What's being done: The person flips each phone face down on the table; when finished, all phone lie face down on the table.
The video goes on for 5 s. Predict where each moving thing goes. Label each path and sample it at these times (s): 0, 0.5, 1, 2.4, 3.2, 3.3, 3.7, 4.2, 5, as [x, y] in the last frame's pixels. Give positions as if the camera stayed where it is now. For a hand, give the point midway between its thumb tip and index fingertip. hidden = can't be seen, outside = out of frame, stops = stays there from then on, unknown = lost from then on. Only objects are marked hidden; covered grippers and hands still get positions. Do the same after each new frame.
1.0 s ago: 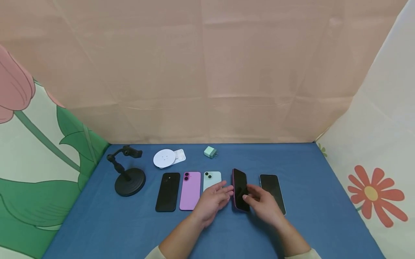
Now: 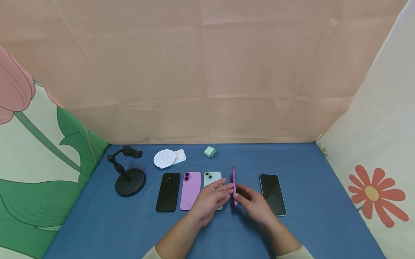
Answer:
left hand: [224, 185] [227, 187] [228, 191] [227, 192] [222, 191] [222, 191] [223, 191] [229, 191] [248, 193]
right hand: [231, 190] [235, 189] [240, 190] [247, 191] [242, 193] [242, 193] [242, 194] [248, 193] [271, 193]

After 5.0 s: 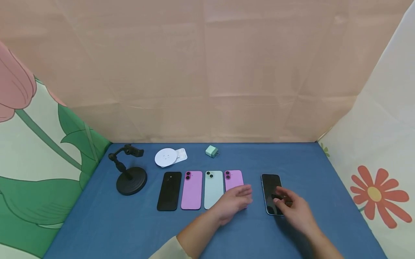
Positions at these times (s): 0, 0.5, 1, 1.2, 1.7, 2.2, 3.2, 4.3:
pale blue phone: [274, 194] [274, 194] [274, 194] [274, 194] [273, 193] [267, 190] [260, 186] [264, 188]
left hand: [249, 193] [256, 195] [261, 195] [261, 195] [258, 193] [253, 187] [251, 183] [255, 189]
right hand: [272, 192] [277, 195] [278, 194] [278, 195] [277, 194] [269, 191] [261, 187] [268, 186]

